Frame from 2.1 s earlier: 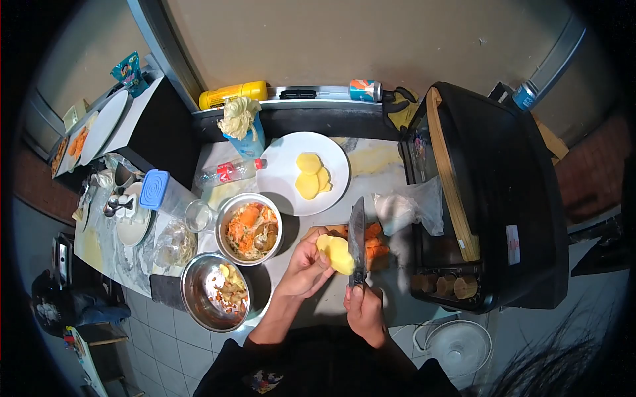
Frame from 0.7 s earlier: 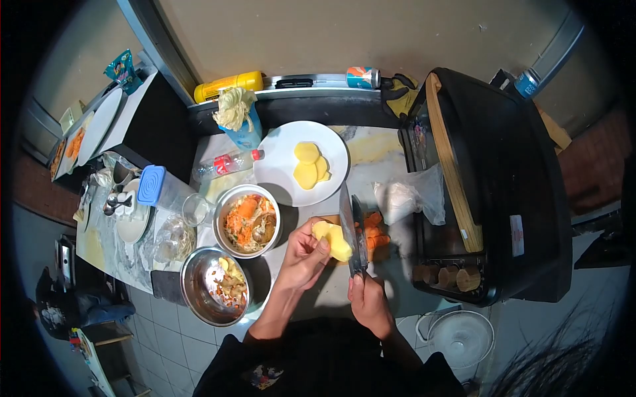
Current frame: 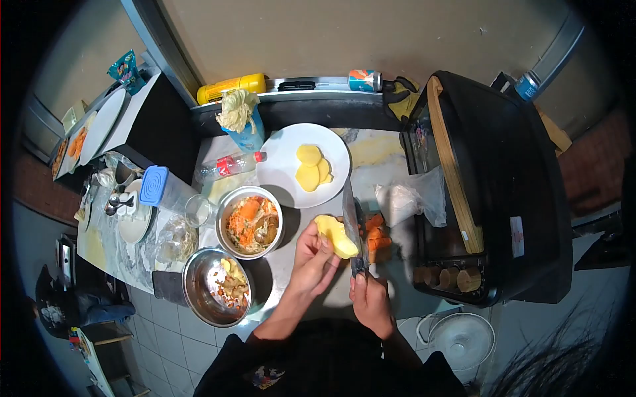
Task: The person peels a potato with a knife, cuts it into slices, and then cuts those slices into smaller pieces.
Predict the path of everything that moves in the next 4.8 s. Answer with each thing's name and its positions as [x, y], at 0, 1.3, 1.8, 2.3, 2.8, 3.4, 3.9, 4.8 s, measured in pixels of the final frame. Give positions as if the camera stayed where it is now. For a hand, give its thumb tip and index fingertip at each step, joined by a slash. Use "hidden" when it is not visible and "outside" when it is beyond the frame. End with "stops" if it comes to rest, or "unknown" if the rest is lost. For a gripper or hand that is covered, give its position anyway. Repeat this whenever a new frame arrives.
kitchen knife with black handle: [354, 233] [353, 241] [354, 237] [351, 241] [347, 243] [346, 245] [345, 241] [341, 254]
peeled potato piece: [336, 236] [338, 236] [340, 229] [340, 227] [337, 228] [337, 230] [334, 228] [336, 250]
left hand: [330, 241]/[337, 223] [333, 238]/[342, 221] [336, 230]/[344, 215] [349, 236]/[344, 208] [349, 239]/[342, 208] [325, 221]/[342, 206] [327, 218]/[338, 215] [332, 240]/[336, 234]

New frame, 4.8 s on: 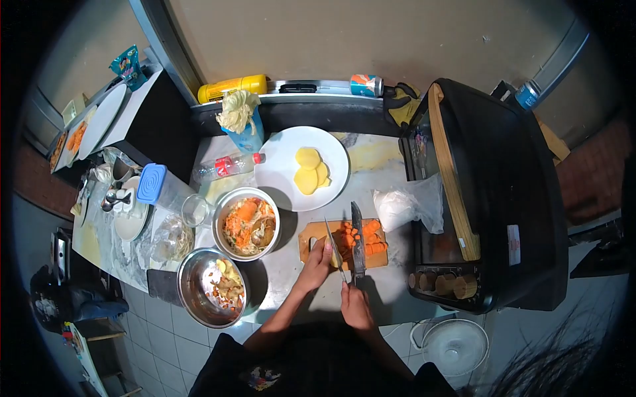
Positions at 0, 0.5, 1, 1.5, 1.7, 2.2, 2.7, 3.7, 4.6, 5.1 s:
kitchen knife with black handle: [337, 258] [334, 253] [331, 255] [336, 254] [336, 252] [333, 239] [331, 236] [328, 243] [334, 259] [334, 261]
left hand: [329, 244]/[333, 238] [325, 242]/[325, 233] [321, 239]/[323, 240] [326, 241]/[327, 230] [326, 244]/[326, 233] [324, 244]/[333, 246] [324, 248]/[334, 249] [321, 241]/[319, 238] [359, 213]/[363, 204] [358, 210]/[360, 201]
right hand: [343, 286]/[344, 292] [340, 276]/[340, 286] [339, 277]/[341, 283] [342, 276]/[344, 287] [342, 273]/[344, 284] [345, 273]/[343, 283] [342, 272]/[341, 280] [336, 273]/[339, 272] stops

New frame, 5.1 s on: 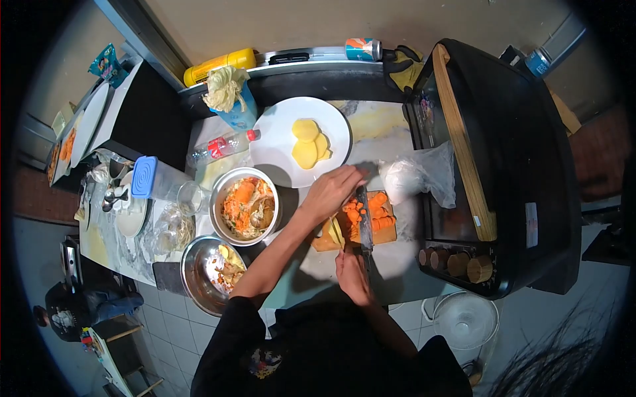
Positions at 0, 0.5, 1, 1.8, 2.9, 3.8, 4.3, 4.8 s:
kitchen knife with black handle: [339, 239] [339, 237] [338, 236] [339, 237] [324, 225] [323, 227] [356, 223] [349, 220]
left hand: [361, 185]/[363, 175] [368, 182]/[371, 173] [363, 180]/[367, 172] [369, 183]/[370, 174] [326, 237]/[317, 230] [327, 238]/[332, 223] [333, 227]/[332, 224] [317, 226]/[329, 213]
right hand: [340, 254]/[342, 252] [340, 256]/[343, 249] [340, 256]/[342, 255] [341, 257]/[344, 253] [336, 256]/[344, 247] [331, 255]/[343, 259] [350, 245]/[352, 254] [362, 247]/[363, 262]

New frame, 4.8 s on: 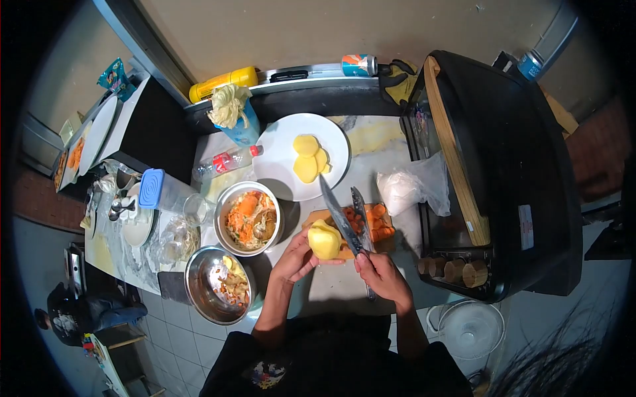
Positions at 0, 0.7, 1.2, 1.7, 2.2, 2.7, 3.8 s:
kitchen knife with black handle: [347, 230] [323, 229] [326, 229] [322, 226] [321, 230] [320, 235] [330, 228]
peeled potato piece: [325, 240] [334, 247] [338, 247] [336, 249] [337, 256] [336, 259] [336, 242]
left hand: [317, 236]/[328, 224] [318, 238]/[335, 239] [308, 231]/[330, 226] [310, 229]/[333, 227] [310, 232]/[335, 238] [308, 232]/[330, 237] [347, 246]/[328, 225]
right hand: [360, 256]/[361, 270] [353, 264]/[358, 279] [336, 270]/[338, 287] [334, 269]/[336, 276] [336, 273]/[338, 281] [336, 276]/[340, 283] [334, 264]/[335, 254]

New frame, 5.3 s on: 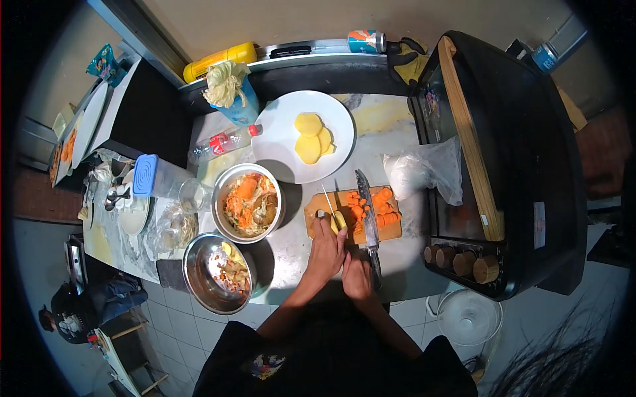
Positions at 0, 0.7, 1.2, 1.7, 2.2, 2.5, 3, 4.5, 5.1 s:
kitchen knife with black handle: [335, 219] [338, 225] [337, 223] [335, 221] [335, 222] [335, 221] [329, 208] [373, 213] [356, 202]
peeled potato piece: [338, 223] [339, 223] [338, 223] [338, 223] [338, 223] [338, 221] [335, 227] [321, 225] [315, 218]
oval potato slice: hidden hidden hidden hidden hidden hidden [358, 225] [350, 219] [346, 215]
left hand: [344, 229]/[332, 222] [346, 228]/[332, 220] [343, 229]/[331, 219] [345, 231]/[329, 219] [347, 231]/[329, 216] [346, 230]/[329, 217] [350, 232]/[328, 207] [326, 219]/[323, 213] [306, 208]/[320, 195]
right hand: [346, 253]/[348, 264] [349, 257]/[352, 270] [345, 255]/[350, 266] [344, 252]/[349, 266] [346, 252]/[348, 266] [347, 256]/[349, 266] [342, 263]/[342, 262] [354, 236]/[357, 227] [359, 214]/[353, 226]

